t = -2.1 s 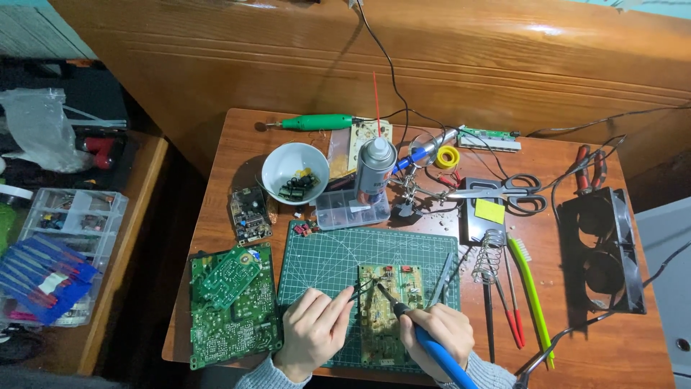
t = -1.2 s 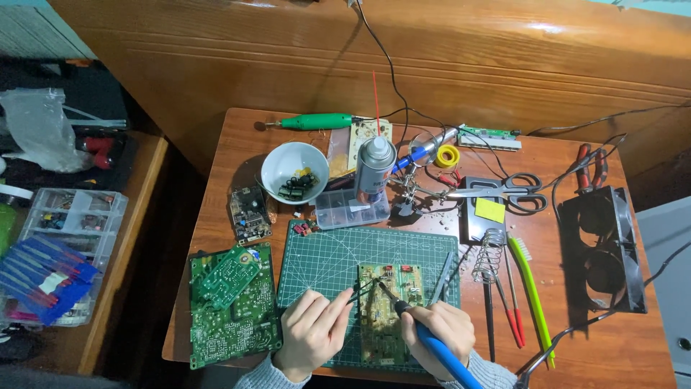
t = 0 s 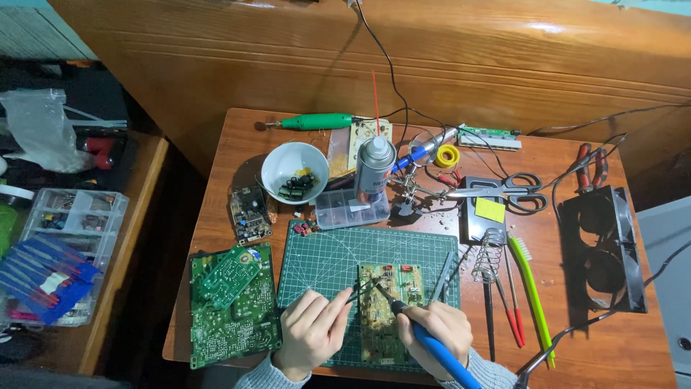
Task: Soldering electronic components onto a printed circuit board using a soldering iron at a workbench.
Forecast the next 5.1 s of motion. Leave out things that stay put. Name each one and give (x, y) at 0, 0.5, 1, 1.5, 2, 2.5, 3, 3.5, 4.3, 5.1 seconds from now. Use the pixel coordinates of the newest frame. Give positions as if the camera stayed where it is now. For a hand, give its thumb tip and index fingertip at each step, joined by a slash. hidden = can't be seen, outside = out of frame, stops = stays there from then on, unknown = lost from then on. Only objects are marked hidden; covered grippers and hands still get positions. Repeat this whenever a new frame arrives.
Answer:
blue-handled soldering iron: (422, 335) (427, 336) (426, 336) (422, 335) (453, 342) (481, 330) (480, 345) (487, 354) (496, 350) (487, 307)
black curved tweezers: (350, 298) (350, 297) (349, 298) (350, 298) (356, 296) (360, 298) (381, 328) (368, 313) (363, 302) (368, 309)
tan and green circuit board: (391, 314) (391, 314) (391, 314) (391, 314) (391, 314) (391, 314) (389, 310) (385, 295) (385, 284) (383, 283)
left hand: (349, 302)/(349, 289) (349, 303)/(346, 289) (348, 303)/(347, 290) (349, 303)/(346, 289) (347, 306)/(348, 291) (340, 313)/(364, 298) (394, 351)/(376, 350) (384, 335)/(366, 335) (380, 329)/(367, 318) (379, 325)/(374, 323)
right hand: (400, 314)/(402, 314) (405, 311)/(406, 315) (405, 313)/(406, 317) (399, 313)/(401, 313) (439, 319)/(431, 325) (468, 325)/(469, 305) (466, 340)/(468, 321) (470, 349)/(476, 331) (483, 347)/(489, 335) (471, 299)/(480, 286)

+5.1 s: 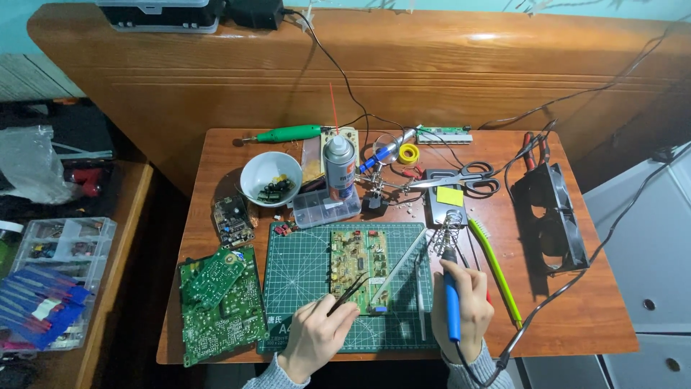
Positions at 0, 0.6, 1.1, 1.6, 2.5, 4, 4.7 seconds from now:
black curved tweezers: (347, 295) (315, 280) (314, 275) stops
long thin grey strip: (398, 266) (398, 266) (398, 266) (400, 269) (361, 267) (330, 331) (319, 343)
silver craft knife: (421, 300) (421, 300) (421, 300) (421, 300) (415, 294) (411, 355) (389, 368)
left hand: (358, 310)/(354, 309) (316, 294)/(324, 278) (330, 289)/(321, 284) (382, 292)/(371, 296) (305, 286)/(305, 280) (364, 326)/(365, 324) (361, 328)/(358, 325)
right hand: (437, 274)/(442, 261) (452, 278)/(450, 251) (432, 299)/(463, 269) (415, 300)/(422, 287) (408, 299)/(421, 300) (406, 352)/(401, 348) (381, 353)/(386, 358)

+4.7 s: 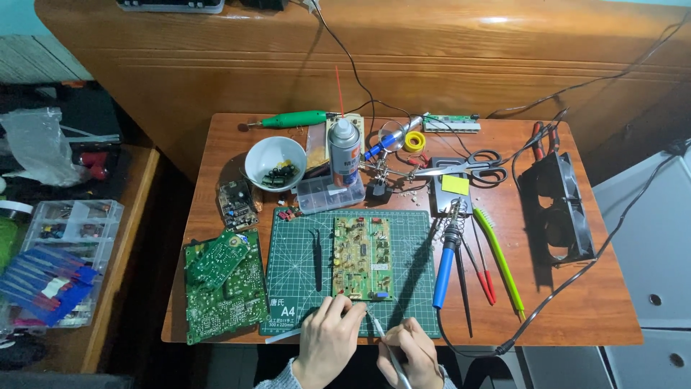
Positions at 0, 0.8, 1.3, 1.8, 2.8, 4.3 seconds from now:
long thin grey strip: (321, 323) (324, 314) (322, 313) (323, 316) (327, 312) (304, 258)
silver craft knife: (390, 352) (401, 340) (392, 345) (390, 349) (391, 349) (398, 343)
left hand: (363, 313)/(360, 310) (363, 305)/(364, 295) (363, 306)/(363, 304) (366, 309)/(365, 306) (366, 311)/(364, 310) (311, 242)/(317, 224)
right hand: (383, 338)/(387, 342) (387, 324)/(393, 326) (382, 330)/(388, 337) (382, 332)/(387, 340) (382, 331)/(387, 340) (389, 318)/(393, 331)

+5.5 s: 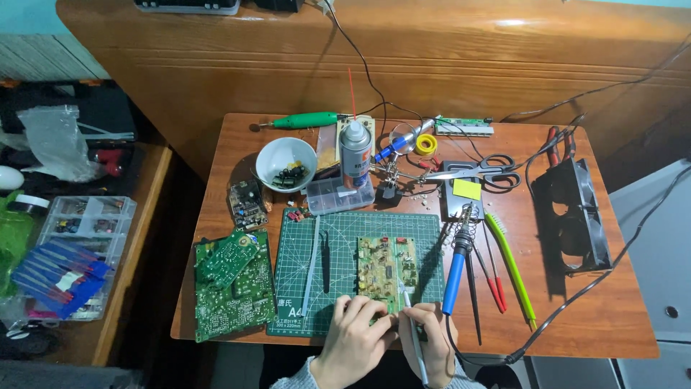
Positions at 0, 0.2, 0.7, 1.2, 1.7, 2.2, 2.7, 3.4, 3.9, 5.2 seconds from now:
black curved tweezers: (326, 261) (326, 261) (326, 261) (327, 255) (350, 281) (355, 284) (357, 285) (358, 285) (349, 282) (354, 276)
silver craft knife: (413, 333) (407, 326) (404, 322) (403, 321) (403, 322) (401, 322) (400, 323) (399, 323) (414, 308) (431, 283)
left hand: (388, 329)/(389, 323) (372, 304)/(365, 297) (339, 255)/(319, 247) (331, 256)/(323, 255) (354, 286)/(357, 277) (354, 284)/(358, 279) (356, 283)/(361, 287) (356, 283)/(361, 286) (348, 279)/(354, 276) (352, 275)/(359, 268)
right hand: (404, 314)/(406, 310) (396, 311)/(400, 308) (392, 306)/(395, 304) (392, 307)/(395, 304) (393, 305)/(393, 302) (391, 305)/(392, 303) (389, 306)/(390, 304) (388, 307)/(389, 305) (402, 316)/(410, 297) (430, 285)/(479, 251)

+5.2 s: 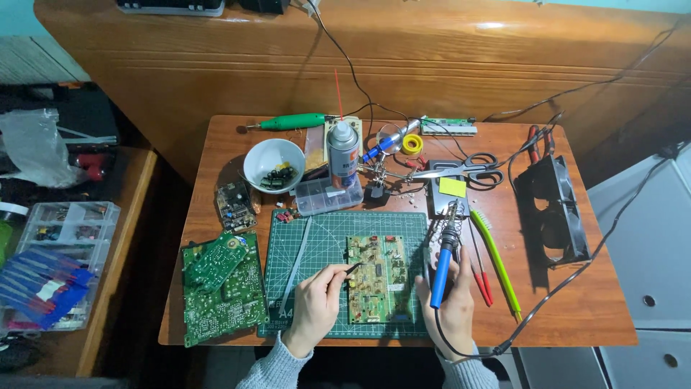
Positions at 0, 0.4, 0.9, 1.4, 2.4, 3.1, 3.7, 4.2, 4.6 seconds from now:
blue-handled soldering iron: (445, 254) (447, 264) (444, 322) (441, 287) (445, 281) (445, 288) stops
right hand: (419, 281)/(465, 246) (435, 277)/(448, 252) (427, 321)/(436, 316) (447, 282)/(420, 264) (426, 264)/(426, 273) (425, 269)/(430, 283) (429, 269)/(437, 290) stops

